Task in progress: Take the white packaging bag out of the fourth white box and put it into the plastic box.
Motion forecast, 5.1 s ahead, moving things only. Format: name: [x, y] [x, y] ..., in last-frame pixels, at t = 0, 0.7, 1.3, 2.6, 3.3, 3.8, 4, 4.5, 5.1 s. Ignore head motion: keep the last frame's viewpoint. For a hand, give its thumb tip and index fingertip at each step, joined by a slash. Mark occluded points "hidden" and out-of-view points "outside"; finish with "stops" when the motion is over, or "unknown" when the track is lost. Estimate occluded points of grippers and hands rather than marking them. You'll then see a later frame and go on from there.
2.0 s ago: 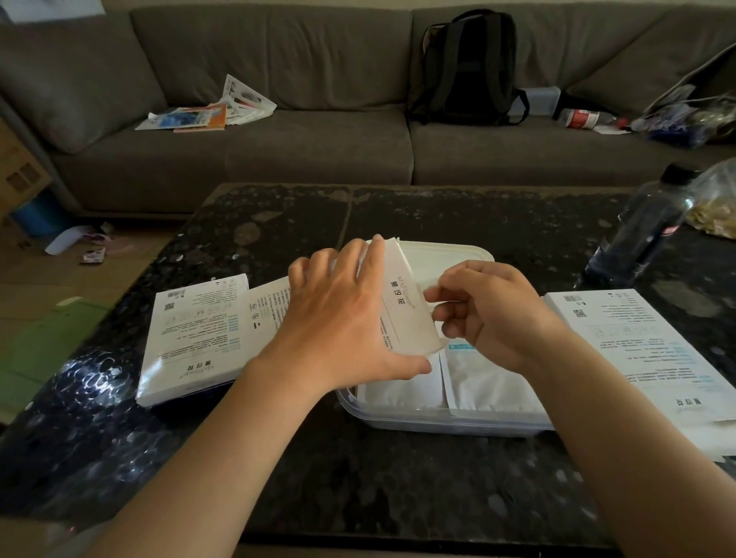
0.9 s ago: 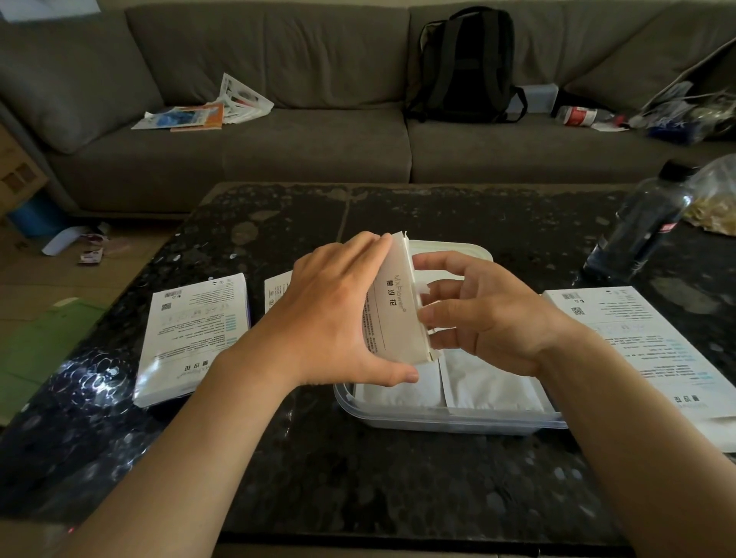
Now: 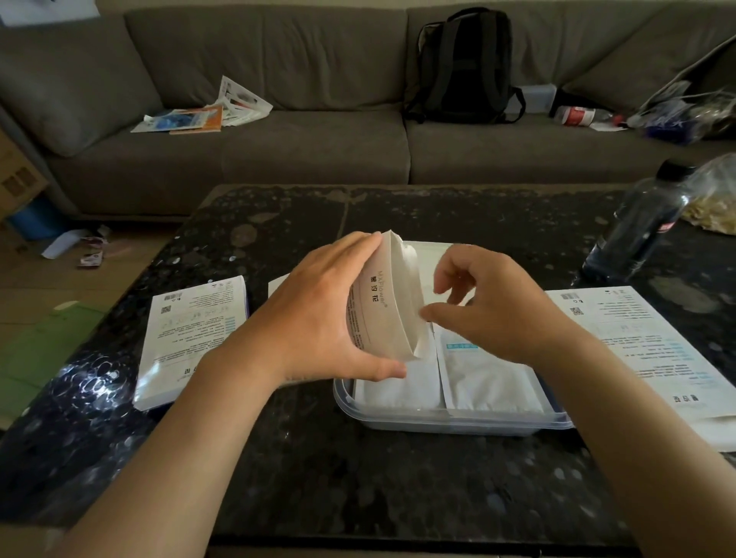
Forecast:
white printed cardboard box: [345, 303] [342, 306] [339, 300] [301, 290] [275, 277] [274, 275] [277, 277] [280, 279] [287, 284]
white sachet with teal label: hidden hidden hidden [428, 254] [401, 326] [397, 356] [398, 363] stops
left hand: [408, 375]/[389, 231] [425, 372]/[403, 247] [417, 364]/[389, 232] [386, 340]/[347, 219] [359, 306]/[295, 202] [360, 304]/[294, 201] [362, 306]/[298, 203] [362, 307]/[302, 206] [369, 316]/[307, 210]
right hand: [418, 308]/[430, 287] [409, 313]/[389, 316] [400, 285]/[398, 299] [466, 238]/[447, 220] [408, 335]/[373, 318] [377, 383]/[371, 342] [388, 394]/[374, 337] [377, 397]/[373, 329] [378, 400]/[366, 331]

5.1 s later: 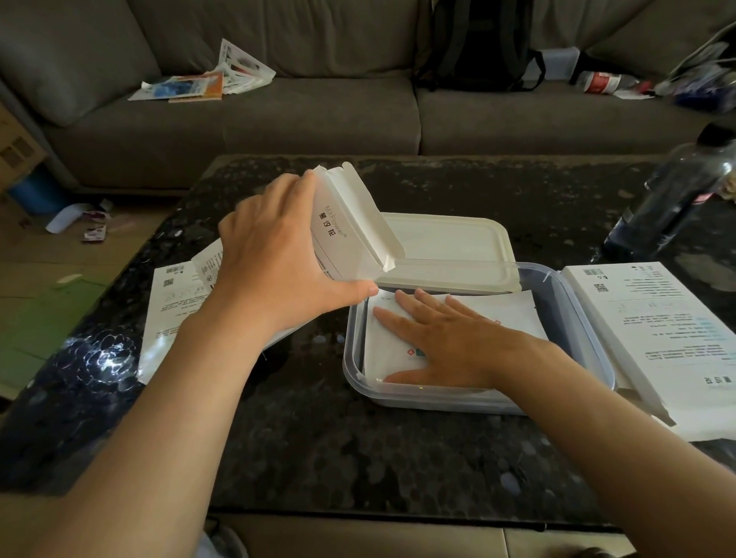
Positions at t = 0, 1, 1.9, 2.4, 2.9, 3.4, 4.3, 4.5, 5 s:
white printed cardboard box: [294, 254] [333, 248] [349, 272] [355, 267] [330, 263] [325, 263] [328, 268] stops
white sachet with teal label: hidden hidden hidden hidden [427, 245] [459, 232] [502, 329] [501, 338] [500, 342]
left hand: [382, 290]/[315, 175] [417, 305]/[364, 174] [433, 338]/[414, 212] [438, 331]/[409, 203] [419, 321]/[382, 194] [416, 318]/[376, 190] [412, 314]/[363, 191] stops
right hand: [390, 377]/[376, 306] [444, 219]/[436, 209] [441, 250]/[416, 268] [422, 248]/[418, 264] [454, 208]/[440, 217] [470, 236]/[463, 208] [496, 340]/[449, 312] [470, 374]/[453, 320] [462, 361]/[449, 303]

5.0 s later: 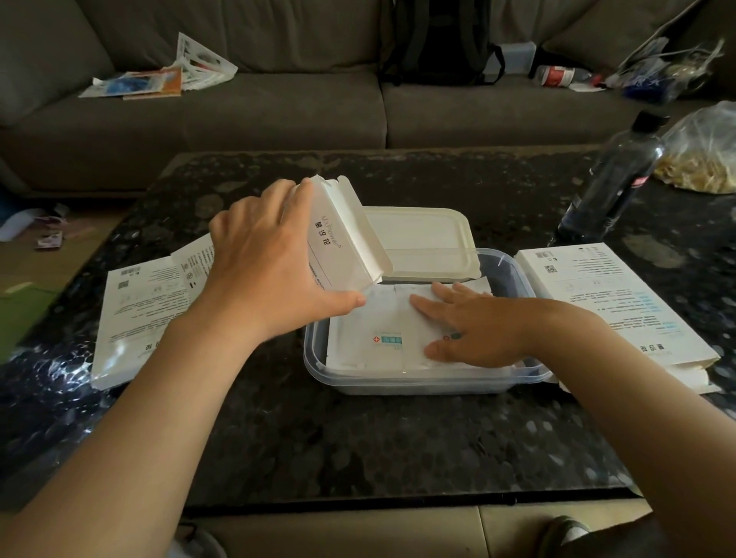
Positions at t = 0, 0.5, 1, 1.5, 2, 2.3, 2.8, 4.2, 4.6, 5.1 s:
white printed cardboard box: [281, 261] [282, 261] [282, 262] [280, 263] [280, 263] [279, 263] [301, 258] [317, 273] [308, 264] [259, 261]
left hand: [366, 301]/[312, 181] [367, 302]/[315, 184] [368, 302]/[316, 183] [365, 303]/[313, 185] [365, 303]/[313, 182] [365, 303]/[315, 182] [385, 310]/[343, 184] [401, 335]/[380, 212] [390, 322]/[365, 197] [354, 301]/[314, 188]
right hand: [423, 346]/[410, 291] [401, 359]/[396, 292] [412, 361]/[411, 290] [418, 364]/[408, 292] [380, 362]/[360, 296] [392, 356]/[379, 291] [421, 222]/[404, 204] [388, 276]/[367, 282] [377, 251]/[379, 267] [413, 206]/[407, 196]

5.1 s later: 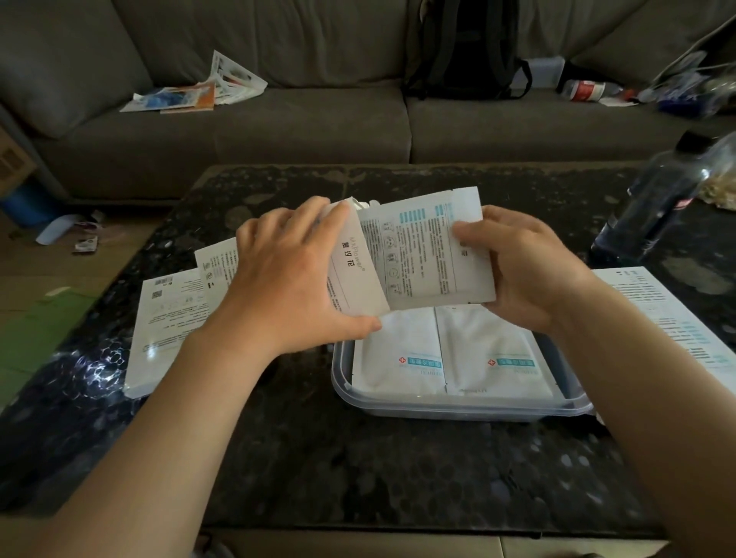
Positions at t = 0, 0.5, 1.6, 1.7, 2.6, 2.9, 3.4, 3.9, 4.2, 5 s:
white printed cardboard box: [291, 278] [280, 275] [254, 269] [254, 270] [276, 276] [276, 276] [294, 281] [324, 280] [325, 282] [335, 284]
white sachet with teal label: [414, 252] [459, 253] [400, 338] [400, 339] [406, 349] stops
left hand: [384, 323]/[347, 207] [369, 309]/[325, 205] [347, 289]/[289, 189] [346, 289]/[290, 191] [371, 304]/[316, 199] [373, 305]/[316, 202] [384, 320]/[340, 203] [412, 335]/[381, 215] [412, 339]/[388, 223] [414, 348]/[402, 229]
right hand: [447, 228]/[440, 217] [476, 252]/[464, 241] [366, 376]/[365, 323] [366, 375]/[364, 320] [368, 375]/[364, 311] [377, 374]/[371, 302] [413, 276]/[400, 281] [416, 263]/[389, 257] [405, 274]/[381, 274] [406, 286]/[388, 286]

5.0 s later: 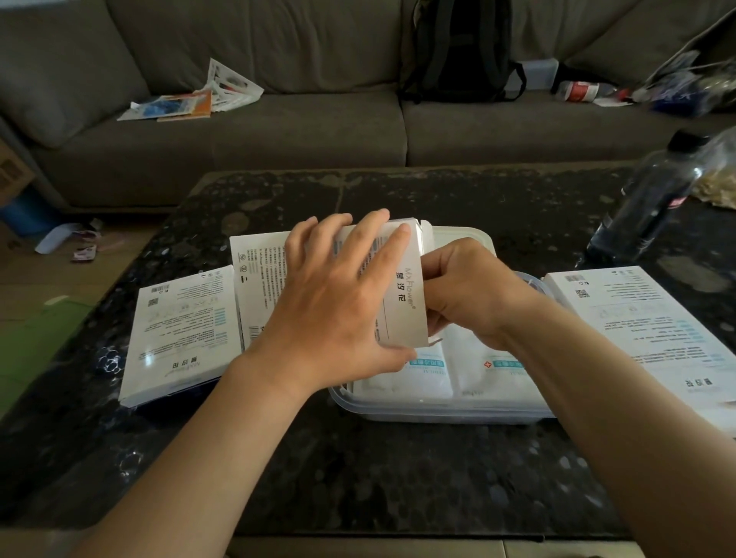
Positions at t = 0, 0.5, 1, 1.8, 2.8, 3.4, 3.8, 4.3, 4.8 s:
white printed cardboard box: [329, 289] [307, 280] [304, 282] [300, 280] [313, 287] [314, 286] [312, 287] [309, 288] [306, 286]
white sachet with teal label: hidden [403, 266] [407, 265] [486, 251] [489, 353] stops
left hand: [410, 351]/[395, 232] [395, 335]/[367, 215] [387, 336]/[386, 229] [380, 330]/[374, 238] [396, 343]/[390, 240] [394, 342]/[388, 242] [393, 343]/[387, 241] [392, 343]/[385, 241] [388, 337]/[381, 237]
right hand: [400, 290]/[383, 289] [409, 251]/[417, 271] [408, 254]/[407, 244] [510, 227]/[489, 218] [461, 383]/[443, 331] [448, 384]/[430, 319] [453, 386]/[436, 322] [459, 387]/[442, 317] [413, 385]/[390, 323]

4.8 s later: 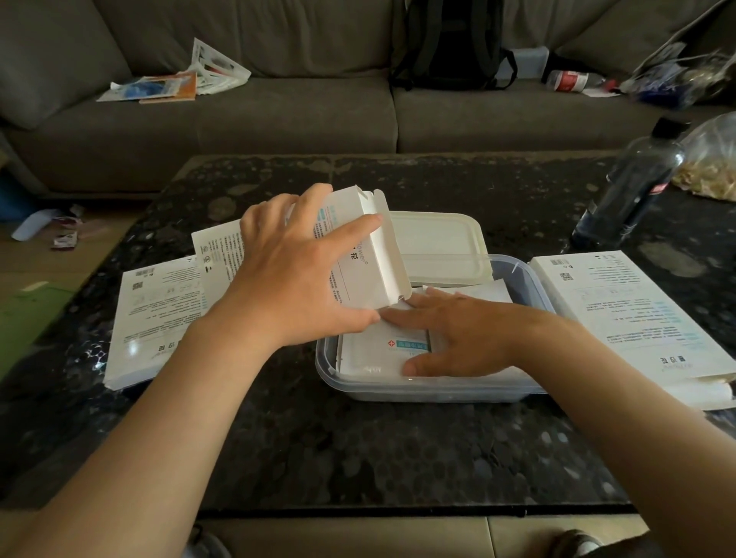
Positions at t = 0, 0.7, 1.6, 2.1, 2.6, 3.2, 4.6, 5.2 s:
white printed cardboard box: [294, 267] [295, 268] [308, 265] [310, 266] [312, 265] [288, 258] [234, 249] [245, 253]
white sachet with teal label: hidden hidden hidden hidden hidden [398, 244] [389, 321] [387, 330]
left hand: [377, 318]/[370, 218] [379, 320]/[371, 221] [394, 320]/[372, 180] [393, 326]/[388, 193] [394, 325]/[387, 193] [374, 315]/[355, 193] [336, 289]/[292, 177] [345, 295]/[305, 181]
right hand: [401, 365]/[379, 305] [396, 365]/[378, 306] [414, 245]/[394, 234] [395, 262]/[370, 255] [393, 268]/[373, 266] [397, 236]/[418, 217] [361, 362]/[352, 313] [372, 355]/[343, 318]

